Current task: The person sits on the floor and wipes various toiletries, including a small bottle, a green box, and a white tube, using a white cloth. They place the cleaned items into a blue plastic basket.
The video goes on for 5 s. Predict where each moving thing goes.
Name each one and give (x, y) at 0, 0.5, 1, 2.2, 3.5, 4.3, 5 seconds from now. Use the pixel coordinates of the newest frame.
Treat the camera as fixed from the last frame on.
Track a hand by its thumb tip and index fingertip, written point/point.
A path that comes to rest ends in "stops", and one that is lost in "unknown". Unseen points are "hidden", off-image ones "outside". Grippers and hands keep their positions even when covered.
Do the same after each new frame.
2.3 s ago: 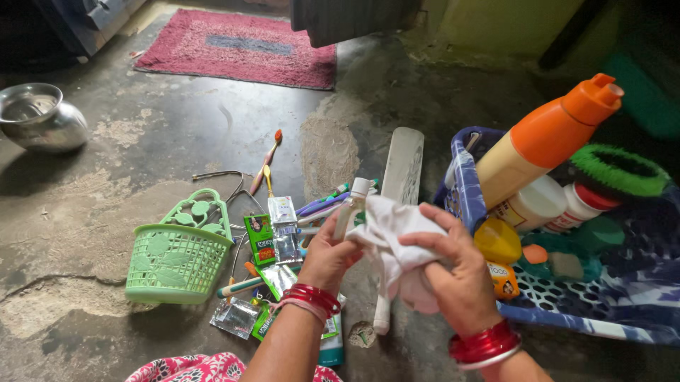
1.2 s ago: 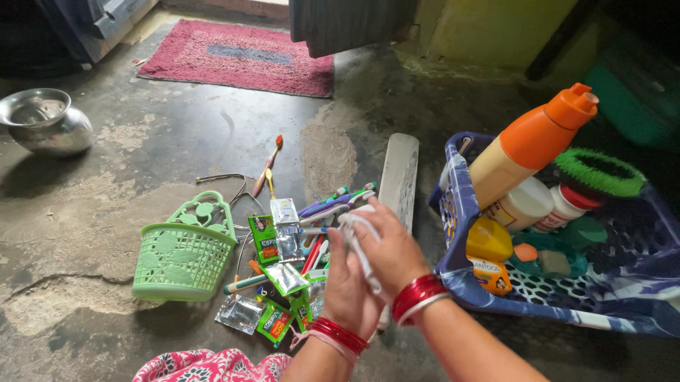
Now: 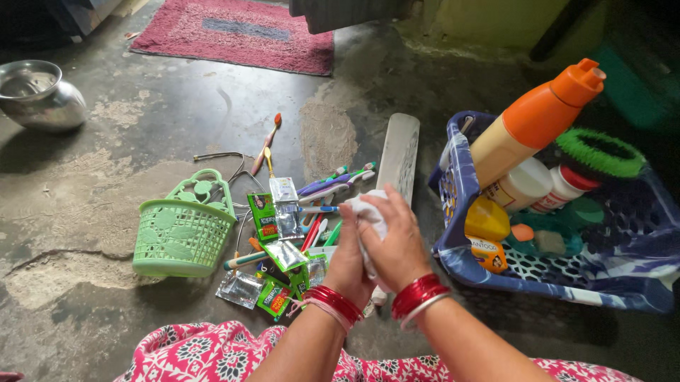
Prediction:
white cloth: (370, 221) (426, 277) (407, 251) (420, 232) (322, 226) (342, 231) (369, 224)
small clear Dettol bottle with white cap: hidden (398, 255) (387, 239) (389, 228) (349, 184) (358, 196) hidden
left hand: (340, 208)/(384, 210) (385, 258)/(386, 249) (376, 237)/(380, 228) (394, 239)/(384, 214) (317, 200)/(351, 178) (334, 201)/(367, 199) (358, 222)/(379, 220)
right hand: (360, 222)/(367, 195) (399, 227)/(394, 242) (402, 209)/(398, 213) (413, 183)/(399, 189) (333, 240)/(333, 201) (353, 269)/(345, 223) (369, 205)/(359, 183)

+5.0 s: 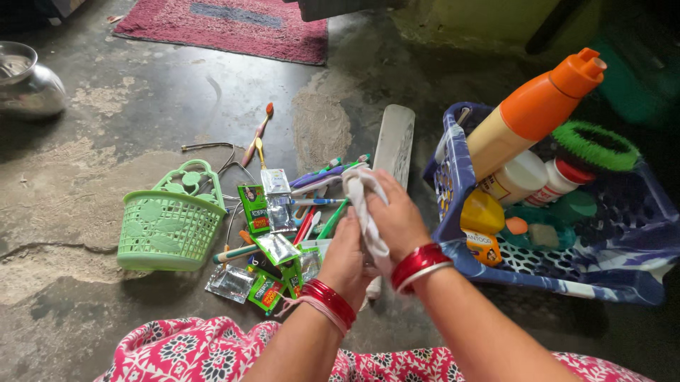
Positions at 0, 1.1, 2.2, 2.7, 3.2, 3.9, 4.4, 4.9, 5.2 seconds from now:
white cloth: (364, 212) (354, 208) (332, 222) (387, 192) (404, 252) (404, 239) (326, 187) (332, 189) (395, 197)
small clear Dettol bottle with white cap: hidden hidden (340, 174) (356, 209) hidden hidden hidden hidden (375, 209)
left hand: (353, 210)/(374, 208) (332, 199)/(370, 196) (293, 170)/(341, 171) (367, 232)/(368, 193) (380, 218)/(382, 210) (370, 204)/(377, 194) (322, 186)/(354, 167) (324, 185)/(358, 167) (346, 195)/(386, 204)
right hand: (365, 192)/(356, 169) (362, 225)/(353, 193) (335, 245)/(316, 212) (393, 189)/(390, 156) (382, 220)/(377, 225) (381, 198)/(368, 207) (303, 241)/(307, 190) (328, 222)/(332, 171) (391, 171)/(383, 155)

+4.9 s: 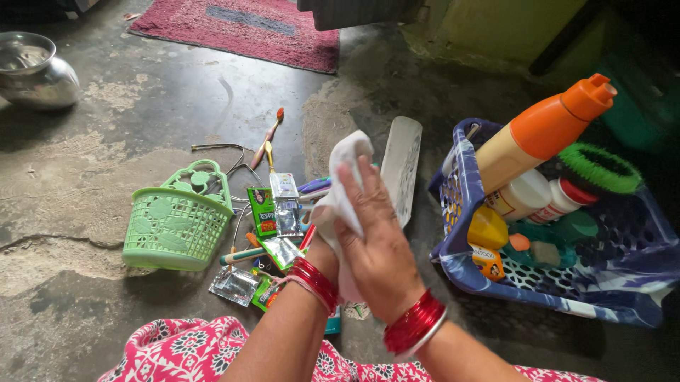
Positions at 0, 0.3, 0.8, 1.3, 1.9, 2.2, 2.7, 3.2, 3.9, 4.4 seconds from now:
white cloth: (345, 191) (403, 202) (388, 217) (425, 231) (408, 249) (407, 255) (400, 256) (336, 222) (390, 215) (424, 214)
small clear Dettol bottle with white cap: hidden (383, 213) (359, 208) (381, 239) (323, 251) (323, 251) (321, 235) (342, 247) (384, 271) (396, 247)
left hand: (334, 187)/(367, 171) (355, 198)/(394, 209) (376, 211)/(364, 194) (367, 215)/(386, 178) (387, 255)/(388, 237) (383, 260)/(386, 241) (306, 236)/(314, 221) (328, 186)/(367, 177) (397, 211)/(400, 233) (408, 232)/(399, 216)
right hand: (340, 223)/(346, 174) (401, 176)/(392, 160) (406, 189)/(381, 181) (435, 214)/(406, 201) (427, 224)/(398, 219) (427, 228)/(398, 224) (428, 226)/(399, 222) (337, 234)/(341, 194) (386, 192)/(383, 182) (436, 172)/(409, 177)

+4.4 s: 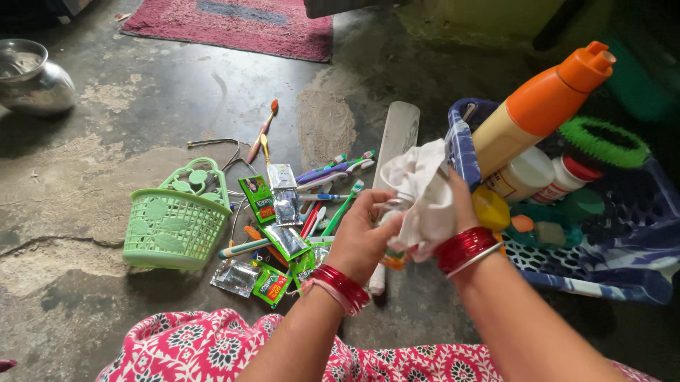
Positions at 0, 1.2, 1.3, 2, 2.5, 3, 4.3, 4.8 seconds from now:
white cloth: (422, 199) (323, 233) (344, 224) (355, 223) (391, 191) (392, 226) stops
small clear Dettol bottle with white cap: (395, 233) hidden hidden (320, 178) (375, 219) (386, 233) (545, 236) (536, 231)
left hand: (406, 218)/(398, 202) (325, 189)/(354, 163) (328, 187)/(355, 164) (317, 180)/(340, 179) (350, 181)/(387, 192) (363, 191)/(390, 219) (477, 186)/(473, 156) (470, 183)/(468, 162)
right hand: (434, 155)/(406, 162) (330, 225)/(317, 189) (343, 193)/(331, 163) (375, 235)/(350, 216) (393, 173)/(385, 155) (403, 194)/(390, 187) (558, 229)/(567, 220) (543, 229)/(553, 217)

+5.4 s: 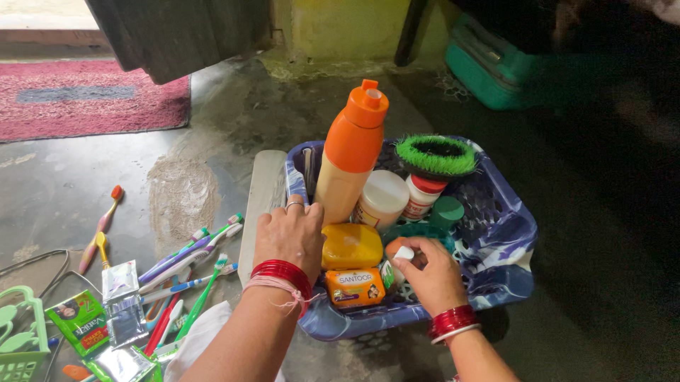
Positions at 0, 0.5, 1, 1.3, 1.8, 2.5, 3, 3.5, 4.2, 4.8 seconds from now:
white cloth: (202, 337) (202, 337) (202, 337) (202, 337) (202, 337) (202, 337) (202, 337) outside (232, 364) (226, 314)
strip of green Vatika shampoo sachets: (120, 363) (120, 363) (120, 363) (120, 363) (120, 363) (120, 363) (120, 363) (145, 359) (165, 340) (175, 359)
left hand: (320, 237)/(312, 217) (321, 236)/(313, 216) (322, 236)/(313, 216) (322, 236)/(313, 215) (321, 237)/(313, 215) (310, 238)/(311, 210) (254, 282)/(252, 278) (114, 317)/(124, 318) (126, 313)/(114, 316) (175, 304)/(164, 304)
right hand: (397, 260)/(405, 243) (389, 259)/(408, 247) (397, 257)/(403, 239) (407, 256)/(402, 236) (398, 263)/(400, 241) (447, 237)/(435, 230) (454, 249)/(429, 240) outside/(184, 359) (263, 338)/(251, 310) (281, 282)/(275, 255)

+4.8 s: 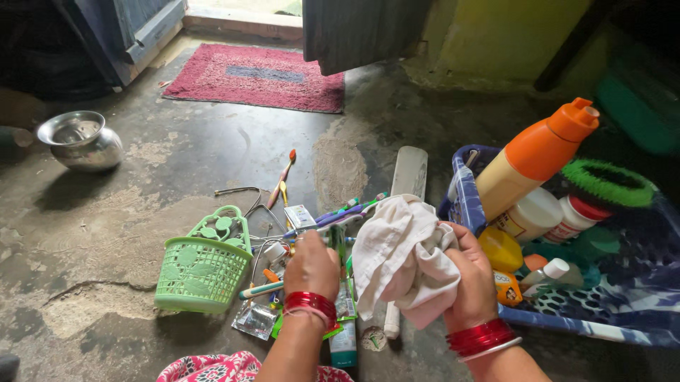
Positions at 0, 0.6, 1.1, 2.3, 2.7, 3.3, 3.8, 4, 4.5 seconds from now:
white cloth: (404, 258) (405, 255) (366, 252) (310, 223) (311, 227) (283, 231) (356, 167) (379, 229) (307, 230)
strip of green Vatika shampoo sachets: (338, 286) (372, 279) (357, 306) (328, 322) (334, 314) (253, 201) (353, 265) (340, 243) (333, 343)
left hand: (331, 247)/(321, 245) (362, 246)/(366, 248) (316, 213)/(353, 195) (264, 224)/(303, 198) (291, 214)/(316, 199) (242, 209)/(292, 194) (347, 201)/(363, 187) (305, 197)/(331, 186) (296, 227)/(310, 205)
right hand: (441, 248)/(437, 225) (433, 244)/(423, 227) (379, 251)/(370, 227) (308, 259)/(313, 229) (313, 241)/(314, 219) (288, 255)/(291, 228) (356, 170)/(355, 161) (370, 195)/(343, 192) (295, 268)/(302, 237)

